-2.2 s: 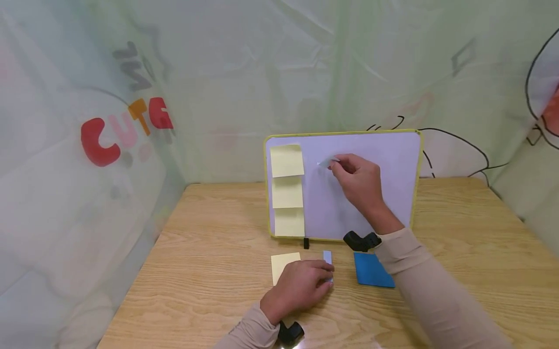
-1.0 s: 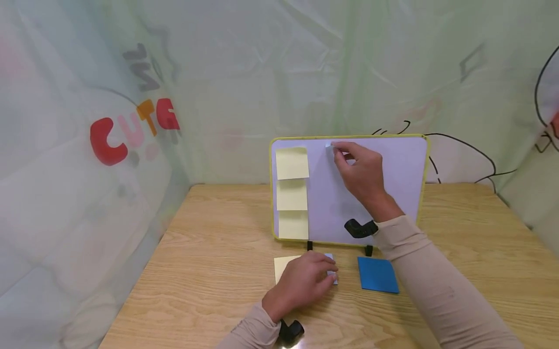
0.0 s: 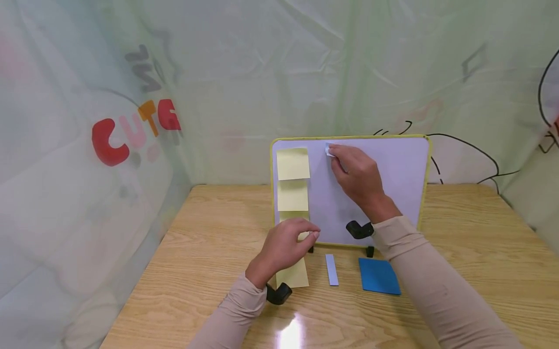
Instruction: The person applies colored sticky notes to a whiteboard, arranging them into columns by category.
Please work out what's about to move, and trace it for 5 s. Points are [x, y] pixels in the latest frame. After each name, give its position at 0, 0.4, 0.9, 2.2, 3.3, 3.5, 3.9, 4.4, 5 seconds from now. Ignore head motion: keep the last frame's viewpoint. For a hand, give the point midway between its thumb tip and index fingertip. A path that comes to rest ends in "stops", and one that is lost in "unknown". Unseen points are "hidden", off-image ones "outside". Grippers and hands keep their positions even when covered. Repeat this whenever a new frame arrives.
left hand: [331, 233] [330, 230] [330, 220] [331, 182] [340, 180] [340, 181] stops
right hand: [343, 154] [343, 155] [343, 160] [344, 168] [347, 159] [347, 157] [352, 157] [352, 157] [347, 158]

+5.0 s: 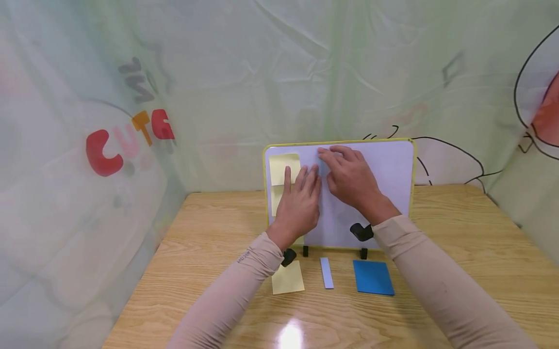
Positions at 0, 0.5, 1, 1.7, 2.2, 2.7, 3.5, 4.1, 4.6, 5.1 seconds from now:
left hand: [331, 188] [331, 188] [330, 189] [330, 193] [332, 207] [331, 236] [328, 259] [326, 263] stops
right hand: [337, 162] [331, 163] [338, 164] [340, 164] [349, 173] [353, 189] [350, 227] [341, 250] [340, 265] [340, 277]

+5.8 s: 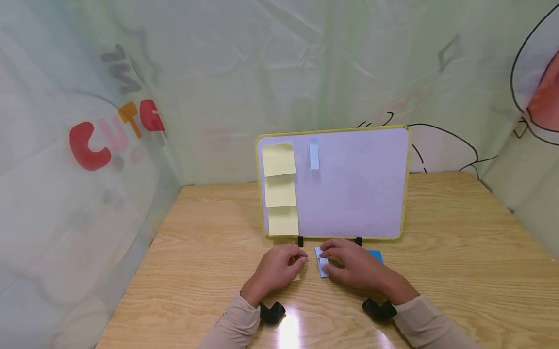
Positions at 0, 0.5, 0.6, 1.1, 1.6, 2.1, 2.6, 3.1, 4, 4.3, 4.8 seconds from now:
narrow light blue sticky note: [322, 263] [321, 255] [321, 254] [322, 252] [323, 251] [326, 246] [327, 246] [328, 243] [335, 235] [334, 230] [334, 216]
left hand: [320, 258] [329, 261] [329, 260] [331, 266] [335, 272] [335, 276] [334, 279] [334, 280] [335, 278] stops
right hand: [334, 262] [333, 253] [332, 255] [334, 252] [335, 251] [339, 249] [341, 245] [344, 240] [353, 233] [351, 231] [351, 217]

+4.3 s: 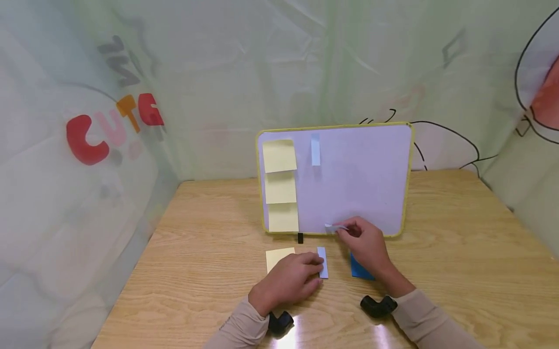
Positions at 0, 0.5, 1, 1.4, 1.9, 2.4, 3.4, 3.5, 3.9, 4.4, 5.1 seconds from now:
narrow light blue sticky note: [335, 228] [335, 213] [331, 195] [327, 183] [323, 179] [318, 178] [316, 179] stops
left hand: [335, 274] [335, 273] [335, 273] [336, 267] [325, 256] [316, 241] [319, 190] [320, 190] [322, 191] [321, 192] [329, 201]
right hand: [351, 228] [352, 215] [349, 198] [343, 186] [337, 181] [332, 180] [332, 182] [332, 182] [331, 185] [331, 189] [336, 179]

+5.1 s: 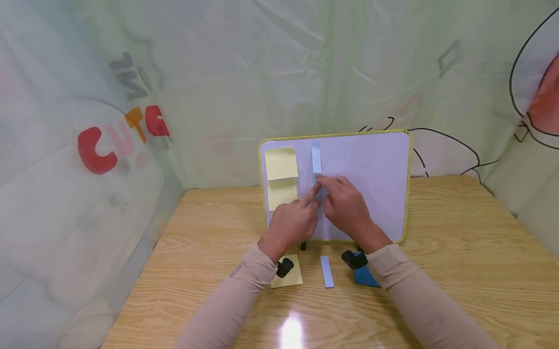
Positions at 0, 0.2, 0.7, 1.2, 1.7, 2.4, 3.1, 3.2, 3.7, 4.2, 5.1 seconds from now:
left hand: [330, 207] [329, 212] [324, 218] [321, 221] [320, 223] [320, 222] [321, 225] [322, 225] [325, 239] [326, 251] [328, 262]
right hand: [336, 185] [332, 186] [338, 186] [332, 188] [338, 190] [338, 191] [342, 193] [341, 194] [345, 203] [343, 226] [339, 264]

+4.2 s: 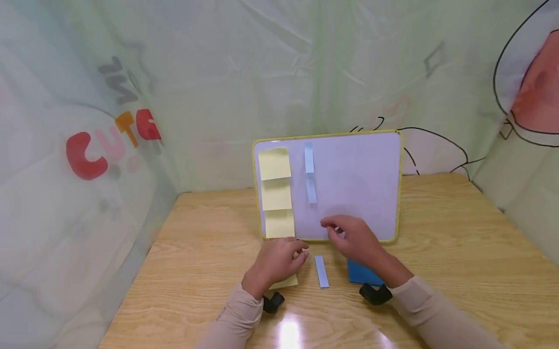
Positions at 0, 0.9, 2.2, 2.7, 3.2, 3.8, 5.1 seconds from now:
narrow light blue sticky note: [321, 271] [321, 271] [322, 271] [322, 270] [322, 263] [321, 259] [326, 253]
left hand: [320, 250] [323, 262] [325, 267] [325, 268] [330, 272] [331, 272] [337, 287]
right hand: [337, 226] [334, 263] [334, 273] [333, 268] [331, 262] [332, 262] [339, 250]

